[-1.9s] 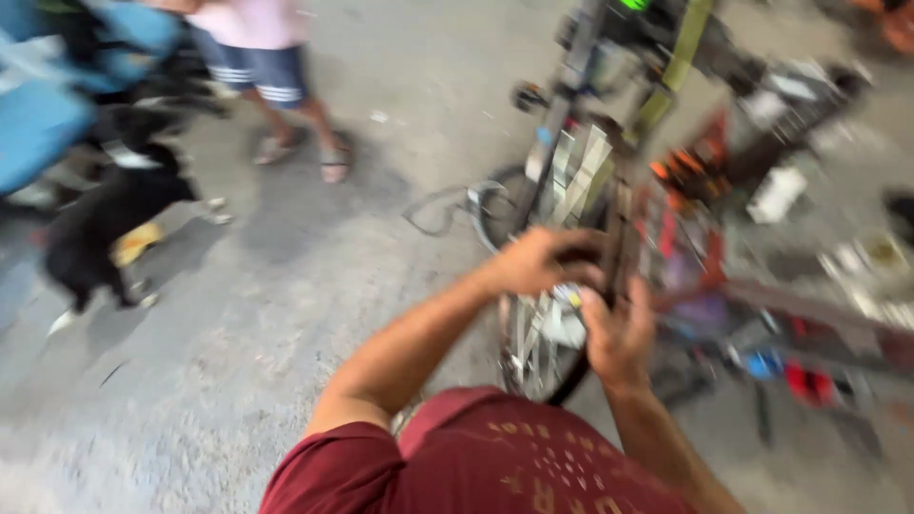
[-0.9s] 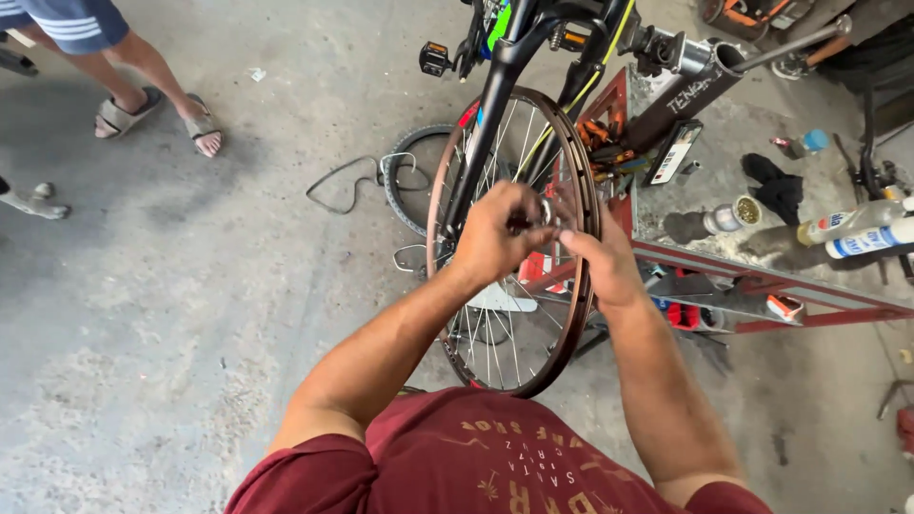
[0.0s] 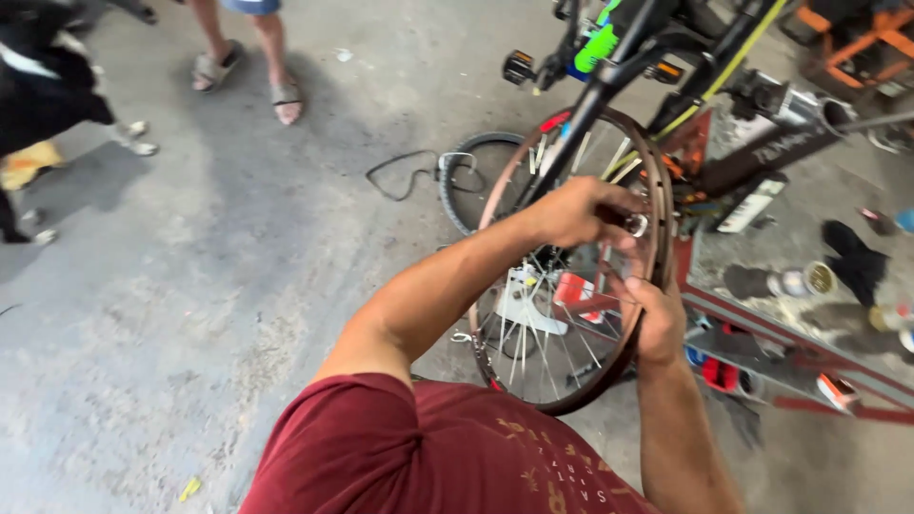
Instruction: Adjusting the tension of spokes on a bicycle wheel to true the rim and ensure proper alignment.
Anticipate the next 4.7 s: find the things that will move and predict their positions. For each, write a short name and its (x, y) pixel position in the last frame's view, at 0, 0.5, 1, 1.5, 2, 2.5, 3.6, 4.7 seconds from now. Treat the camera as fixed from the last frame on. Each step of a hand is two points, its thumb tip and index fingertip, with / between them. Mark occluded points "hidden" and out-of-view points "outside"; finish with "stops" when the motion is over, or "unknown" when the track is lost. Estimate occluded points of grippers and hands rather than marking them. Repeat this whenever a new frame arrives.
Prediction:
brown spoked bicycle wheel: (571, 264) (569, 264) (596, 265) (584, 266) (570, 254) (566, 249) (593, 253) (575, 245)
small round metal spoke wrench: (636, 224) (630, 218) (609, 236) (618, 235) (606, 254) (634, 205) (625, 224) (637, 209)
left hand: (635, 245)/(647, 209) (635, 246)/(615, 221) (617, 257)/(613, 236) (621, 240)/(631, 224) (613, 282)/(611, 259) (644, 228)/(638, 195) (633, 237)/(628, 223) (642, 213)/(642, 195)
right hand: (625, 280)/(646, 230) (624, 269)/(659, 227) (605, 275)/(634, 234) (595, 301)/(635, 246) (623, 248)/(621, 205) (626, 252)/(636, 205) (615, 273)/(647, 210) (619, 266)/(651, 208)

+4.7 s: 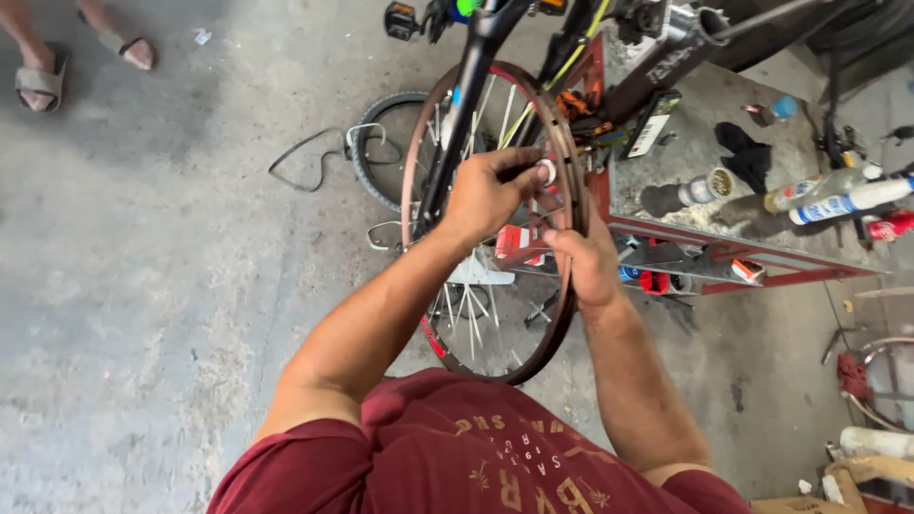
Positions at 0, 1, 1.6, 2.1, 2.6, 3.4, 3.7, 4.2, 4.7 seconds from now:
brown spoked bicycle wheel: (494, 224) (509, 238) (502, 236) (490, 229) (480, 224) (504, 225) (500, 229) (506, 232) (491, 228)
small round metal spoke wrench: (546, 173) (521, 193) (525, 195) (522, 231) (532, 173) (522, 183) (521, 202) (520, 207) (535, 161)
left hand: (551, 176)/(547, 157) (536, 195)/(538, 184) (545, 214)/(545, 177) (524, 247)/(523, 222) (544, 196)/(534, 161) (530, 200)/(515, 179) (541, 213)/(527, 201) (528, 227)/(518, 214) (539, 169)/(538, 159)
right hand: (541, 236)/(558, 169) (528, 244)/(534, 183) (524, 266)/(547, 193) (525, 269)/(539, 226) (533, 218)/(534, 183) (525, 228)/(561, 175) (520, 241)/(548, 183) (533, 226)/(548, 179) (540, 231)/(541, 163)

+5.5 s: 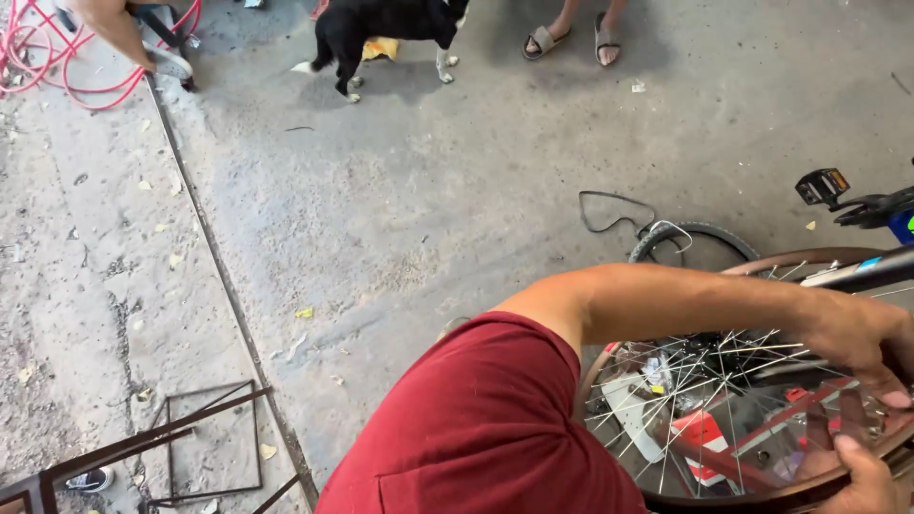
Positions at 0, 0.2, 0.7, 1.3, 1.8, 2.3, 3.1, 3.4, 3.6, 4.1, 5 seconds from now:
brown spoked bicycle wheel: (757, 383) (754, 378) (806, 402) (803, 405) (812, 411) (817, 388) (822, 395) (815, 390) (801, 388) (809, 392) (805, 385)
small round metal spoke wrench: (898, 407) (895, 408) (885, 410) (867, 412) (832, 434) (884, 409) (873, 410) (895, 417) (889, 416) (867, 409) (865, 412)
left hand: (900, 409)/(904, 407) (892, 413)/(884, 397) (871, 426)/(879, 407) (874, 421)/(898, 417) (827, 457)/(851, 438) (877, 439)/(899, 404) (876, 426)/outside (882, 437)/(913, 428) (877, 435)/outside (861, 429)/(868, 404) (871, 415)/(878, 408)
right hand: (804, 404)/(882, 414) (827, 434)/(837, 435) (818, 438)/(865, 431) (775, 441)/(903, 436) (855, 432)/(883, 401) (839, 435)/(863, 410) (820, 440)/(877, 419) (828, 447)/(889, 431) (806, 438)/(883, 426) (820, 434)/outside (857, 417)/(876, 420)

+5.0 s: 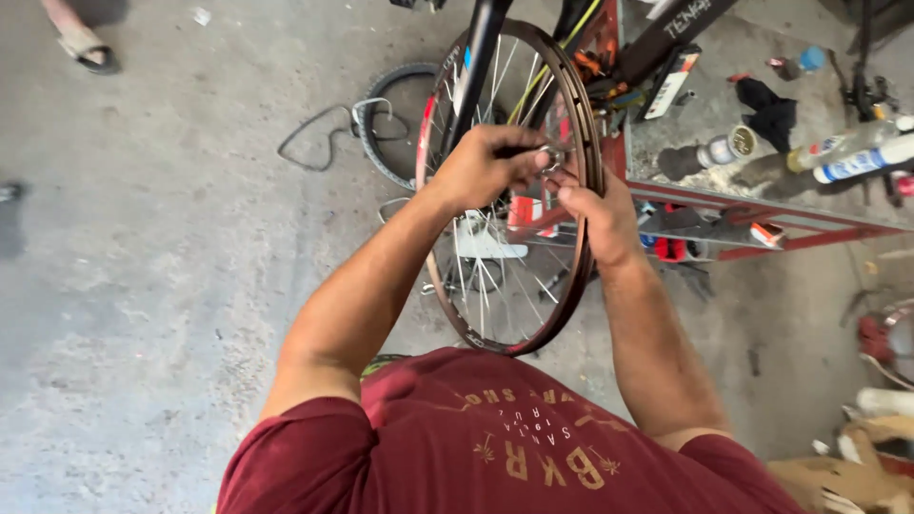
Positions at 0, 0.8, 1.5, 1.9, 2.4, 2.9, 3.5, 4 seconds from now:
brown spoked bicycle wheel: (508, 188) (513, 177) (531, 176) (543, 183) (532, 178) (503, 179) (520, 168) (542, 175)
small round metal spoke wrench: (548, 158) (568, 159) (568, 168) (562, 166) (554, 200) (558, 146) stops
left hand: (551, 159)/(550, 146) (572, 161)/(571, 141) (580, 176)/(575, 167) (577, 197)/(571, 137) (554, 215)/(556, 198) (570, 163)/(561, 133) (579, 161)/(559, 145) (572, 167)/(569, 157)
right hand: (545, 181)/(555, 164) (559, 191)/(570, 157) (565, 193)/(596, 154) (558, 214)/(586, 150) (570, 210)/(571, 173) (565, 188)/(573, 152) (566, 182)/(596, 137) (558, 199)/(581, 133)

